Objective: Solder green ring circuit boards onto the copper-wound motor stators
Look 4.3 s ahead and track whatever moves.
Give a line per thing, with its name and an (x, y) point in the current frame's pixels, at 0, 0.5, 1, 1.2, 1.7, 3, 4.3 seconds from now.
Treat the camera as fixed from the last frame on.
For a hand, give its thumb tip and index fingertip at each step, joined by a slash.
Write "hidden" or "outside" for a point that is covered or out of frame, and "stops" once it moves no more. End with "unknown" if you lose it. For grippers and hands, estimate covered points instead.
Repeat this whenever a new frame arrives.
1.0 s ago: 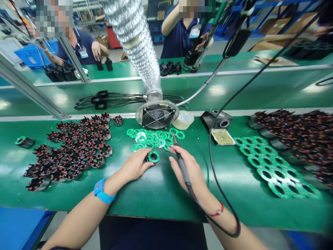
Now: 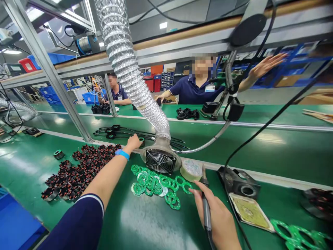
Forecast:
soldering iron: (206, 203) (200, 204) (153, 207) (141, 189) (152, 214) outside (166, 231)
stator with green ring board: (140, 142) (126, 143) stops
copper-wound motor stator: (127, 158) (127, 159) (117, 205) (117, 203) (125, 209) (138, 210) (135, 208)
left hand: (141, 141)/(138, 138) (130, 164)/(129, 161) (109, 206)/(116, 198) (114, 215)/(115, 194) (122, 221)/(129, 199) (137, 219)/(146, 204) (138, 221)/(141, 202)
right hand: (195, 193)/(194, 182) (190, 195)/(188, 183) (148, 205)/(144, 202) (139, 196)/(136, 191) (148, 217)/(144, 210) (166, 242)/(163, 234) (156, 226)/(157, 211)

